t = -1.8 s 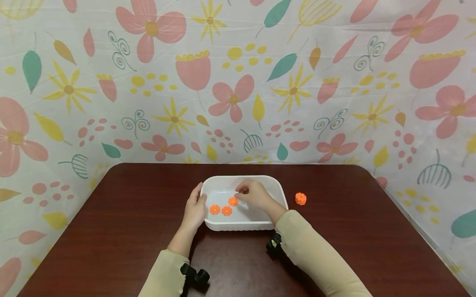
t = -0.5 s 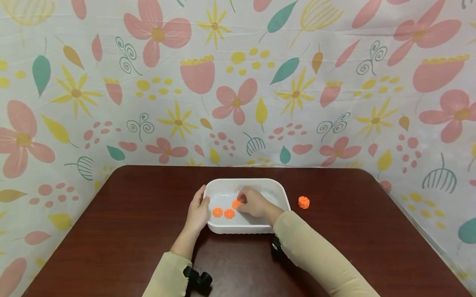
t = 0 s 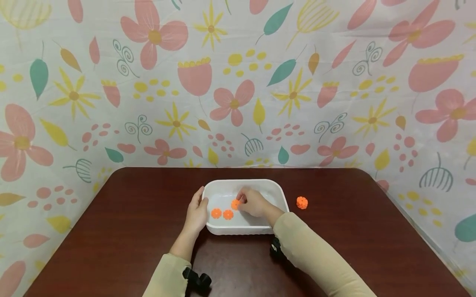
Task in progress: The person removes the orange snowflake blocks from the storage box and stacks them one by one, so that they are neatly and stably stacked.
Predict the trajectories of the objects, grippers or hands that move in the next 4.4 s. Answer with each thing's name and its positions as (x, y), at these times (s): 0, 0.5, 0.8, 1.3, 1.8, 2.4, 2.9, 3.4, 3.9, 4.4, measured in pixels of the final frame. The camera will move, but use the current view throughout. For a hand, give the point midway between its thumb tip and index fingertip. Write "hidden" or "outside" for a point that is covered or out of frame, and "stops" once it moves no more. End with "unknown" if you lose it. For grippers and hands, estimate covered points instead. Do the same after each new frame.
orange snowflake block: (236, 205) (235, 204) (235, 202) (237, 194) (241, 192) (249, 189) (258, 185) (268, 182) (277, 182) (284, 185)
right hand: (246, 204) (246, 202) (246, 198) (247, 193) (251, 191) (260, 188) (269, 184) (279, 181) (288, 182) (295, 185)

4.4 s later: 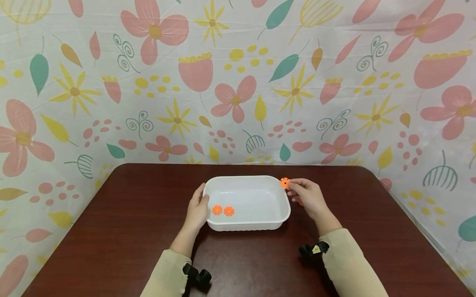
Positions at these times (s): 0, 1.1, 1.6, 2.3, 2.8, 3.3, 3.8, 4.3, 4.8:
orange snowflake block: (285, 183) (303, 187) (305, 191) (304, 195) stops
right hand: (296, 183) (314, 187) (316, 191) (317, 193) (317, 195) (318, 194) (311, 187) (297, 184) (287, 181)

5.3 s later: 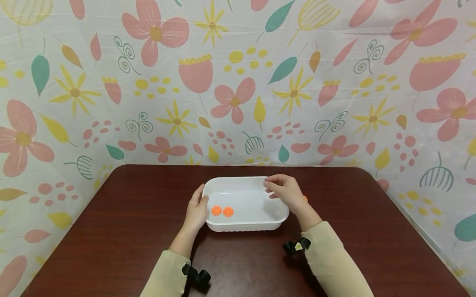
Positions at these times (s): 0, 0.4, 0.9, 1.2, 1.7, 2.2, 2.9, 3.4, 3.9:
right hand: (272, 182) (259, 185) (243, 191) (238, 194) (236, 200) (236, 210) (238, 213) (239, 210) (238, 207)

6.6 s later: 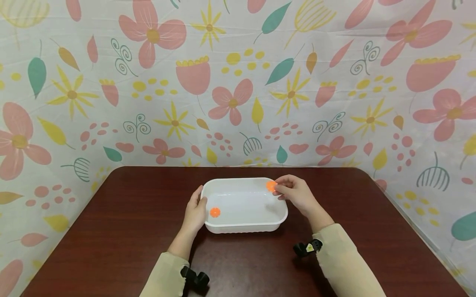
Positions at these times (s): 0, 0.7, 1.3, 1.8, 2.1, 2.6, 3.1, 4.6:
orange snowflake block: (272, 186) (288, 188) (300, 190) (300, 195) stops
right hand: (283, 184) (299, 186) (311, 188) (312, 193) (312, 194) (314, 195) (311, 190) (276, 183)

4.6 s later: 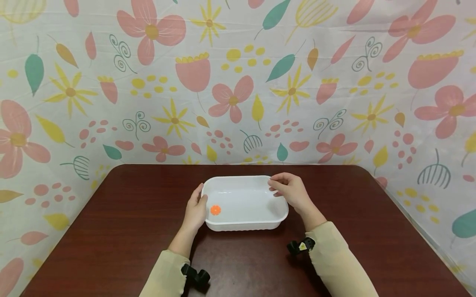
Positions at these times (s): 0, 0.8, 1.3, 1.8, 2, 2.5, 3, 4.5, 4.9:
orange snowflake block: (216, 210) (216, 210) (216, 210) (216, 210) (216, 210) (215, 210) (217, 213) (241, 195) (250, 192)
right hand: (276, 181) (251, 188) (235, 192) (225, 200) (225, 204) (222, 211) (226, 213) (250, 193) (259, 189)

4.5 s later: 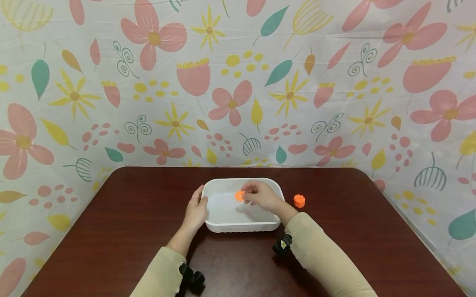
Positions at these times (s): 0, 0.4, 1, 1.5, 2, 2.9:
orange snowflake block: (240, 196) (249, 193) (266, 186) (283, 187) (297, 192) hidden
right hand: (249, 194) (258, 191) (275, 184) (294, 185) (308, 189) unknown

